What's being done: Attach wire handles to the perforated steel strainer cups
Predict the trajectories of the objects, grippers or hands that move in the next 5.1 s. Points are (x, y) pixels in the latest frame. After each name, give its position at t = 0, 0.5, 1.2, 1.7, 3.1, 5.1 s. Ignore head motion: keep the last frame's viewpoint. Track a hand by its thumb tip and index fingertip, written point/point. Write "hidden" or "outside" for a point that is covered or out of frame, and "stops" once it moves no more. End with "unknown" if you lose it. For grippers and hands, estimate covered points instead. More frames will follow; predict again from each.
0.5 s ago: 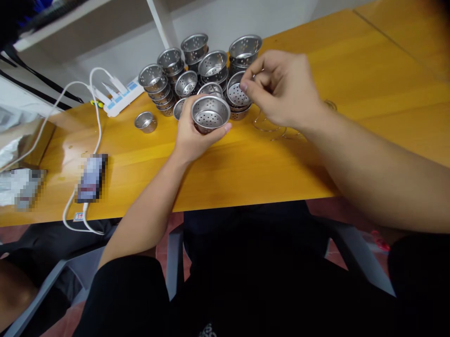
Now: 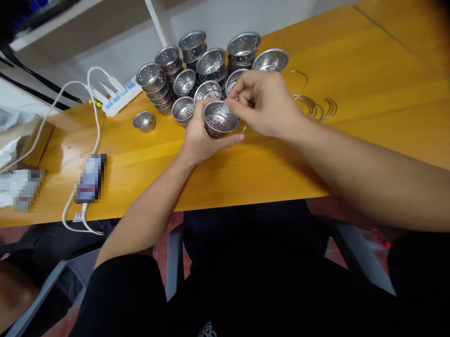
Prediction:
perforated steel strainer cup: (221, 118) (223, 120) (216, 118) (215, 117) (275, 43) (274, 50)
perforated steel strainer cup: (149, 77) (149, 77) (149, 77) (149, 77) (149, 77) (133, 94)
curved wire handle: (233, 104) (226, 103) (223, 119) (222, 115) hidden hidden
left hand: (238, 141)/(217, 102) (237, 137)/(220, 104) (231, 128)/(219, 103) (231, 129)/(215, 101) (211, 116)/(201, 84) (153, 96)/(118, 84)
right hand: (212, 110)/(233, 107) (209, 106)/(230, 105) (216, 131)/(231, 117) (217, 117)/(225, 108) (280, 60)/(281, 51) unknown

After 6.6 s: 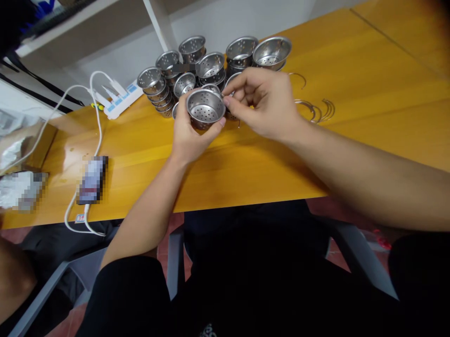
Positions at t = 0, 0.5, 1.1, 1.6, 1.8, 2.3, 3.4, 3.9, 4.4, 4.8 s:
perforated steel strainer cup: (205, 108) (215, 115) (212, 118) (215, 119) (215, 119) (215, 118) (208, 113) (253, 45) (282, 20) (276, 35)
curved wire handle: (229, 101) (226, 103) (226, 114) (222, 121) (221, 121) (220, 122) (211, 115) hidden hidden hidden
left hand: (221, 125)/(197, 91) (233, 135)/(211, 99) (228, 133)/(217, 105) (230, 131)/(217, 103) (229, 131)/(218, 103) (230, 130)/(217, 105) (222, 134)/(210, 95) (202, 117)/(187, 85) stops
right hand: (215, 106)/(223, 103) (217, 106)/(225, 109) (220, 118)/(223, 112) (218, 132)/(230, 117) (215, 132)/(229, 118) (214, 132)/(228, 120) (221, 134)/(213, 123) (262, 71)/(256, 59) (285, 54)/(282, 35) (281, 59)/(278, 44)

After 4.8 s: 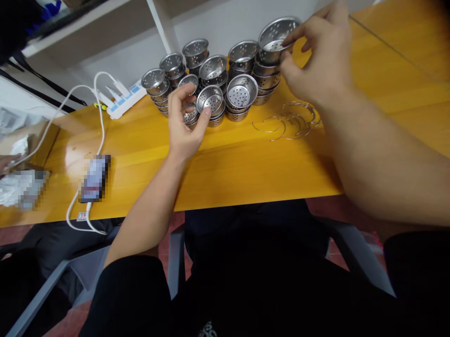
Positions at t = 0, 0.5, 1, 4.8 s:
perforated steel strainer cup: (278, 39) (276, 43) (278, 43) (246, 39)
perforated steel strainer cup: (154, 81) (154, 81) (154, 81) (114, 100)
stack of steel strainer cups: (162, 101) (162, 101) (162, 101) (135, 116)
left hand: (204, 119)/(192, 87) (204, 117)/(192, 88) (202, 115)/(191, 87) (139, 87)/(138, 108)
right hand: (282, 62)/(279, 47) (287, 64)/(287, 33) (281, 68)/(283, 37) (292, 80)/(289, 82)

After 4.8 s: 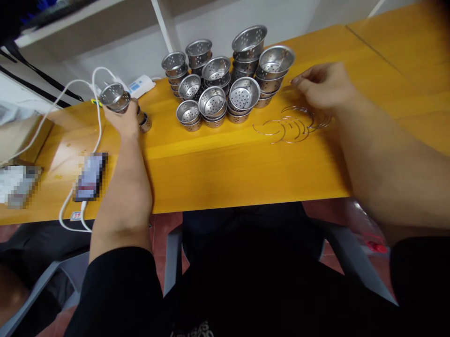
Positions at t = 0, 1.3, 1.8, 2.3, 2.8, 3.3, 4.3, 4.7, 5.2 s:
perforated steel strainer cup: (113, 96) (143, 100) (142, 100) (137, 96) (147, 93) (187, 95) (214, 111) stops
stack of steel strainer cups: (136, 114) (159, 118) stops
curved wire handle: hidden hidden (294, 108) (297, 97) (307, 66) (315, 43) (226, 99) (225, 106) (226, 115)
left hand: (139, 85)/(138, 106) (164, 100)/(145, 100) (153, 100)/(139, 98) (148, 104)/(129, 92) (161, 98)/(133, 76) (207, 117)/(181, 74) (232, 135)/(211, 94) (227, 131)/(214, 96) (231, 136)/(219, 99)
right hand: (292, 85)/(288, 87) (300, 105)/(303, 101) (298, 117)/(308, 112) (297, 108)/(300, 102) (314, 80)/(307, 77) (314, 54)/(309, 55) (214, 111)/(224, 107) (214, 111)/(219, 108) (219, 126)/(234, 114)

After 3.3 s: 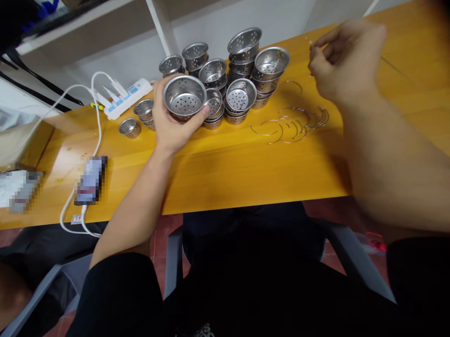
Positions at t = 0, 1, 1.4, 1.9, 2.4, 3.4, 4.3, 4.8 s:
perforated steel strainer cup: (184, 98) (211, 113) (211, 114) (213, 116) (211, 114) (207, 112) (159, 95) (165, 105)
curved wire handle: (310, 44) (223, 101) (222, 108) (222, 117) (220, 113) (211, 113) hidden hidden
left hand: (204, 119)/(178, 78) (230, 136)/(208, 96) (225, 132)/(211, 98) (229, 137)/(216, 101) (225, 133)/(213, 98) (223, 130)/(208, 95) (168, 101)/(154, 86) unknown
right hand: (310, 55)/(304, 55) (211, 113)/(221, 109) (211, 114)/(216, 110) (216, 128)/(230, 115) (216, 125)/(222, 110) (223, 121)/(218, 115) (224, 114)/(218, 89) (229, 108)/(220, 95)

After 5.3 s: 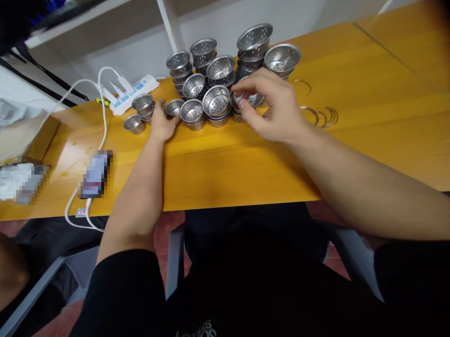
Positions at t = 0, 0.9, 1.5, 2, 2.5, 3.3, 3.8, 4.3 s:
perforated steel strainer cup: (143, 104) (143, 104) (153, 91) (173, 97) (174, 97) (179, 96) (208, 93) (217, 103)
curved wire handle: hidden hidden hidden hidden (293, 113) (305, 83) (272, 59) (242, 93)
left hand: (185, 119)/(169, 99) (152, 102)/(129, 111) (174, 97)/(138, 80) (192, 102)/(169, 86) (196, 102)/(170, 83) (201, 103)/(174, 78) (224, 115)/(200, 74) (237, 120)/(213, 85)
right hand: (238, 105)/(229, 96) (236, 105)/(228, 98) (300, 91)/(301, 93) unknown

